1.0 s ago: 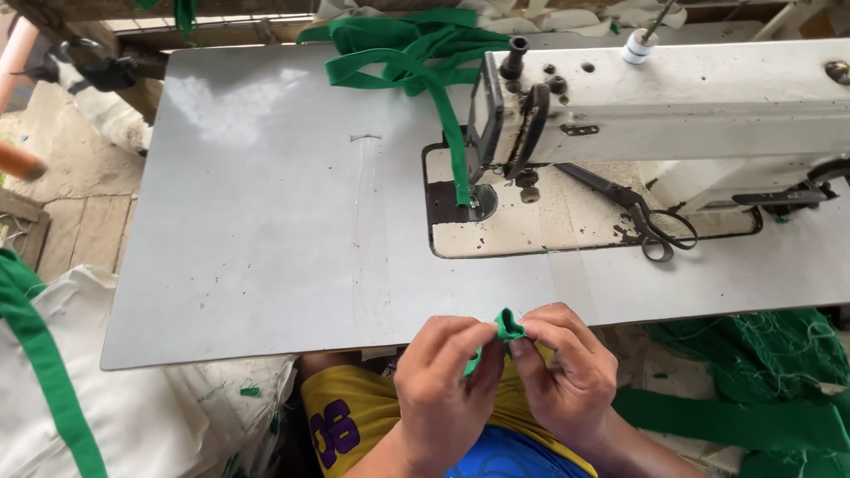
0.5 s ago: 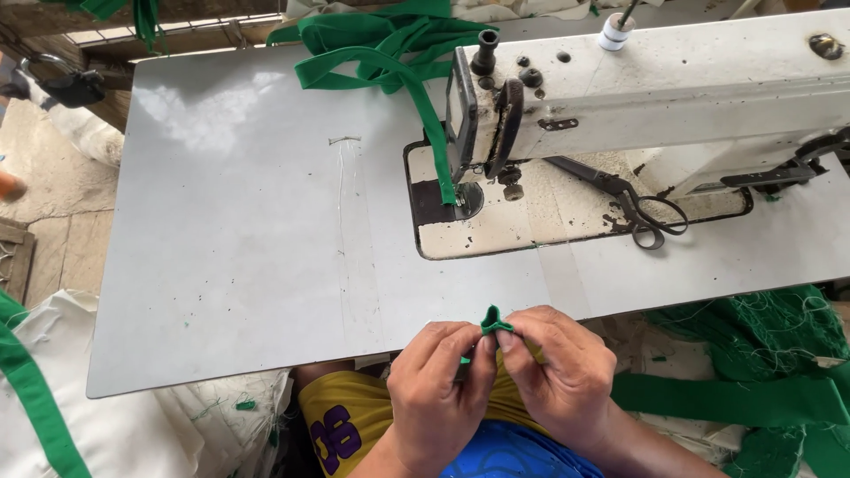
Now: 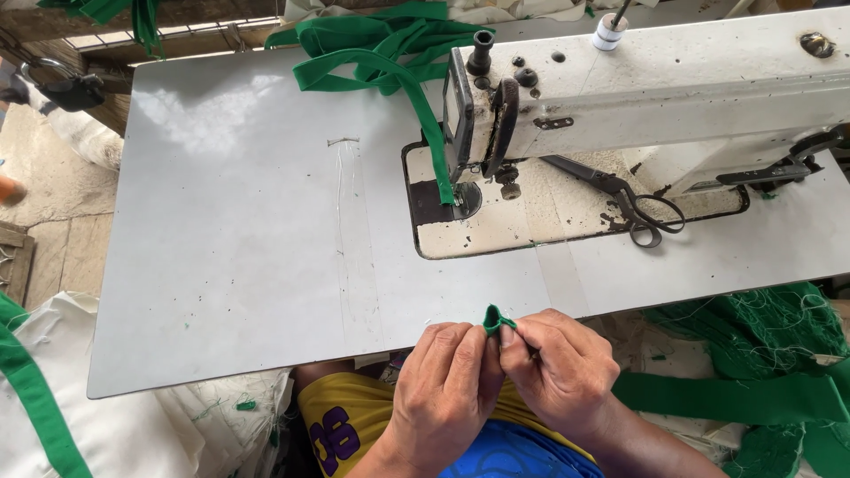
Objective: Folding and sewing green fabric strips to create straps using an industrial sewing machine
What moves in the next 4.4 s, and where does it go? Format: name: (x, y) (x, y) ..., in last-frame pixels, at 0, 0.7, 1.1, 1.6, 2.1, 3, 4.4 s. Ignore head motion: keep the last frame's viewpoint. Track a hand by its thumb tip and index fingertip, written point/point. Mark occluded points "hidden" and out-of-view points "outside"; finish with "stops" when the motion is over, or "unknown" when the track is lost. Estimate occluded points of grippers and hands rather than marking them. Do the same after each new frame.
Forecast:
green fabric strip: (495, 323) (506, 324) (502, 315) (472, 329) (488, 375) (479, 370) (458, 349)
left hand: (494, 336)/(487, 331) (501, 335)/(499, 327) (492, 329)/(492, 321) (460, 357)/(467, 330) (488, 391)/(492, 361) (483, 367)/(491, 355) (413, 333)/(414, 327)
right hand: (507, 328)/(510, 333) (510, 331)/(517, 337) (508, 328)/(510, 328) (481, 345)/(478, 331) (496, 377)/(479, 366) (494, 361)/(490, 365) (496, 360)/(487, 360)

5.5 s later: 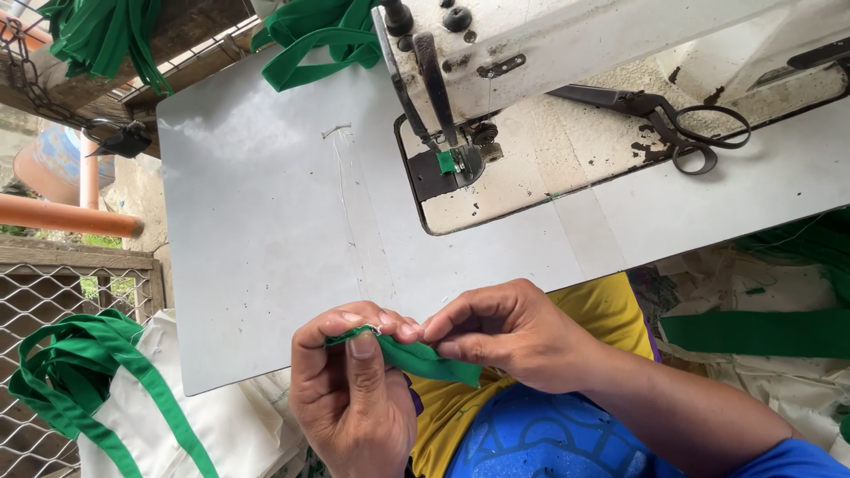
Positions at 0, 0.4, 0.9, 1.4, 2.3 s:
green fabric strip: (414, 357) (410, 347) (406, 341) (396, 337) (475, 256)
left hand: (359, 336)/(360, 330) (359, 330)/(360, 324) (361, 329)/(360, 319) (357, 320)/(359, 311) (456, 191)/(455, 184)
right hand: (441, 353)/(419, 337) (440, 341)/(429, 343) (425, 356)/(421, 339) (434, 350)/(423, 335) (480, 247)/(473, 236)

